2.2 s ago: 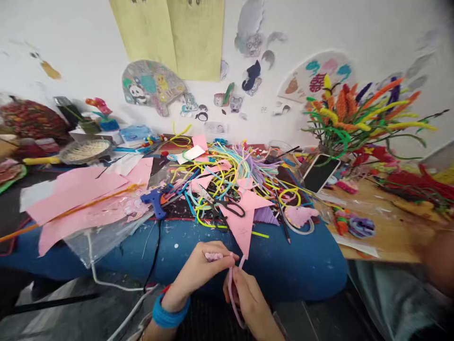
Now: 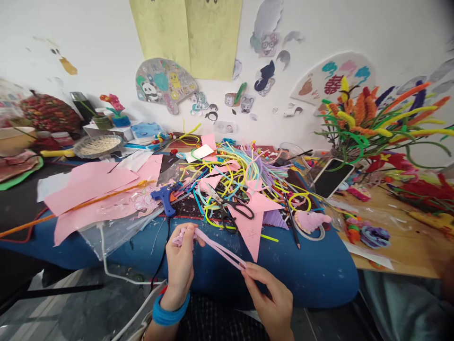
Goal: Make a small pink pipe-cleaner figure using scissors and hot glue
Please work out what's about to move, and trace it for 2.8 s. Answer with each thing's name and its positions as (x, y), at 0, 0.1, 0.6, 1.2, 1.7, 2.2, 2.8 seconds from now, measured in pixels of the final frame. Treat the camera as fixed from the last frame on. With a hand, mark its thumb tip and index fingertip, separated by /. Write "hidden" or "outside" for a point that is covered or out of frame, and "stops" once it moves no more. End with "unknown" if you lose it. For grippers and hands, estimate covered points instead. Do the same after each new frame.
pink pipe-cleaner figure: (193, 236) (193, 236) (190, 235) (184, 232) (172, 219) (166, 219) (159, 208)
black-handled scissors: (228, 206) (228, 206) (228, 206) (228, 206) (223, 205) (221, 205) (240, 211)
small folded pink paper: (209, 183) (209, 183) (209, 183) (209, 183) (209, 183) (209, 183) (237, 175)
left hand: (193, 224)/(197, 227) (193, 225)/(196, 228) (189, 225)/(193, 230) (180, 224)/(182, 228) (168, 209)/(172, 212) (159, 211)/(160, 212) (148, 203)/(149, 205)
right hand: (247, 274)/(246, 274) (249, 273)/(246, 274) (247, 270)/(249, 256) (242, 259)/(233, 256) (236, 217)/(238, 210) (227, 219)/(231, 217) (252, 215)/(226, 236)

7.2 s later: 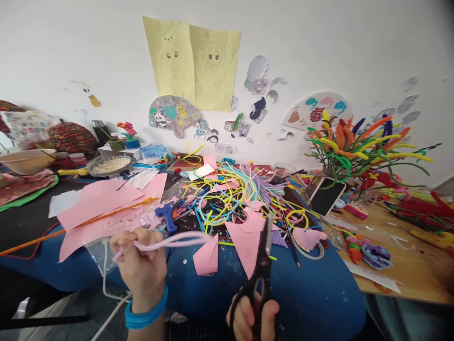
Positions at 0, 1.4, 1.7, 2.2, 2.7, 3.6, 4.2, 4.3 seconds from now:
pink pipe-cleaner figure: (145, 245) (222, 239) (237, 249) stops
black-handled scissors: (262, 270) (224, 206) stops
short pink pipe-cleaner length: hidden (288, 247) (296, 238) (293, 227) (297, 237) (298, 242) stops
left hand: (131, 240)/(137, 244) (233, 230)/(231, 228) (234, 233)/(240, 236) (237, 238)/(242, 242) (237, 255)/(236, 244) (239, 251)/(237, 252) (235, 254)/(237, 251) (235, 252)/(237, 251)
right hand: (272, 311)/(242, 335) (298, 257)/(292, 254) (297, 242)/(295, 237) (297, 237)/(297, 235) (312, 238)/(306, 239) (255, 259)/(250, 260) (243, 261)/(238, 258) (244, 260)/(240, 258)

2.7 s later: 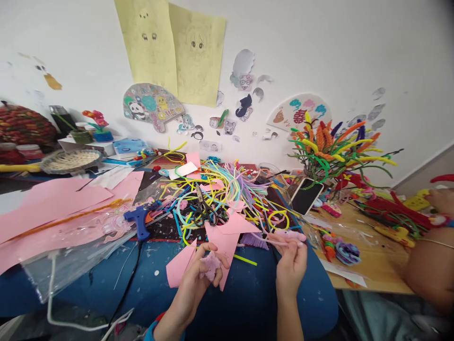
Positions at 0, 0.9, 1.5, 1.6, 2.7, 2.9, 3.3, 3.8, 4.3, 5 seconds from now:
pink pipe-cleaner figure: (211, 265) (211, 265) (209, 263) (210, 263) (215, 268) (213, 268) (214, 269) (216, 274) (218, 279) (220, 283)
left hand: (212, 265)/(213, 252) (214, 262)/(212, 263) (210, 265)/(212, 261) (210, 262)/(212, 260) (213, 261)/(213, 260) (213, 261)/(212, 263) (215, 263)/(213, 264) (217, 264)/(217, 265) (219, 272)/(216, 272) (226, 272)/(220, 277)
right hand: (291, 242)/(286, 241) (231, 270)/(225, 271) (218, 273)/(213, 270) (219, 271)/(215, 269) (228, 265)/(222, 264) (222, 267)/(218, 268) (220, 267)/(218, 268) (222, 265)/(218, 272) (223, 269)/(221, 276) (224, 270)/(221, 278)

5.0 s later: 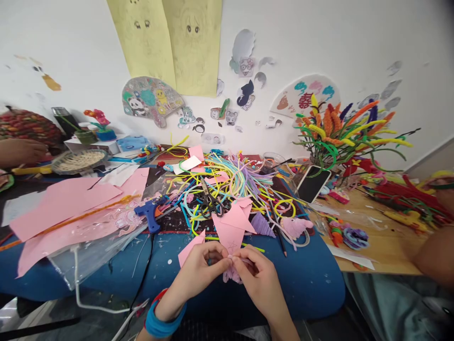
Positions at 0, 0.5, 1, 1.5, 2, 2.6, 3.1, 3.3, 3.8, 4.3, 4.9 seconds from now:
pink pipe-cleaner figure: (231, 269) (231, 258) (231, 254) (232, 254) (235, 273) (235, 275) (235, 266) (233, 265) (238, 268) (239, 265) (235, 259)
left hand: (236, 259)/(230, 263) (228, 251)/(226, 251) (219, 258)/(221, 258) (225, 262)/(229, 256) (223, 290)/(234, 282) (222, 301)/(236, 299) (223, 267)/(228, 266) (227, 260)/(228, 265) (242, 278)/(242, 265) (242, 274)/(240, 259) (234, 254)/(238, 263)
right hand: (234, 257)/(231, 264) (242, 258)/(233, 250) (233, 269)/(227, 266) (236, 265)/(234, 264) (239, 276)/(239, 286) (236, 279)/(244, 299) (239, 277)/(231, 277) (236, 274)/(229, 263) (241, 263)/(239, 264) (244, 257)/(241, 259) (247, 273)/(244, 271)

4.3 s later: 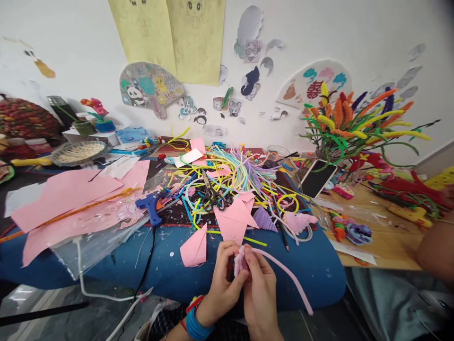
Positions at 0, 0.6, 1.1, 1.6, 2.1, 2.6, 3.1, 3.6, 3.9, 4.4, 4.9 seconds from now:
pink pipe-cleaner figure: (241, 260) (237, 254) (238, 260) (236, 255) (234, 257) (231, 259) (232, 259) (235, 266) (231, 263) (233, 264) (230, 259)
left hand: (244, 268)/(242, 253) (236, 249)/(240, 258) (238, 259)/(241, 272) (244, 257)/(244, 259) (243, 260)/(243, 262) (223, 240)/(234, 272) (237, 258)/(236, 273) (238, 267)/(236, 277) (238, 270)/(236, 273) (230, 255)/(240, 259) (232, 260)/(239, 256)
right hand: (247, 252)/(243, 254) (250, 268)/(246, 266) (243, 260)/(241, 266) (244, 255)/(245, 261) (243, 252)/(242, 254) (253, 267)/(241, 268) (242, 269)/(236, 272) (238, 263)/(242, 263) (239, 260)/(237, 258) (249, 278)/(239, 278) (242, 276)/(233, 274)

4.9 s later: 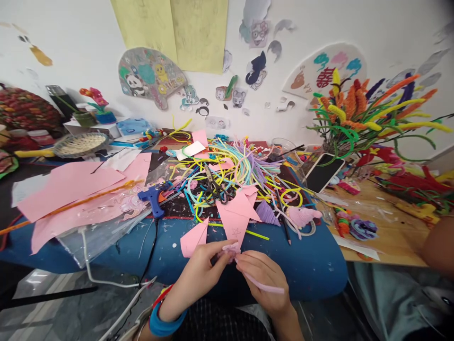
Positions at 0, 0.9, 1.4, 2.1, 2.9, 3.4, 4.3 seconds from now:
pink pipe-cleaner figure: (232, 251) (235, 259) (229, 256) (233, 253) (237, 261) (235, 265) (236, 261)
left hand: (234, 252)/(241, 248) (241, 263)/(246, 245) (228, 241)/(240, 245) (234, 258)/(235, 226) (237, 264)/(245, 259) (242, 261)/(244, 253) (235, 246)/(243, 250)
right hand: (244, 268)/(235, 266) (243, 250)/(243, 255) (244, 274)/(231, 269) (239, 259)/(239, 261) (242, 256)/(243, 259) (251, 295)/(242, 295) (254, 282)/(242, 277)

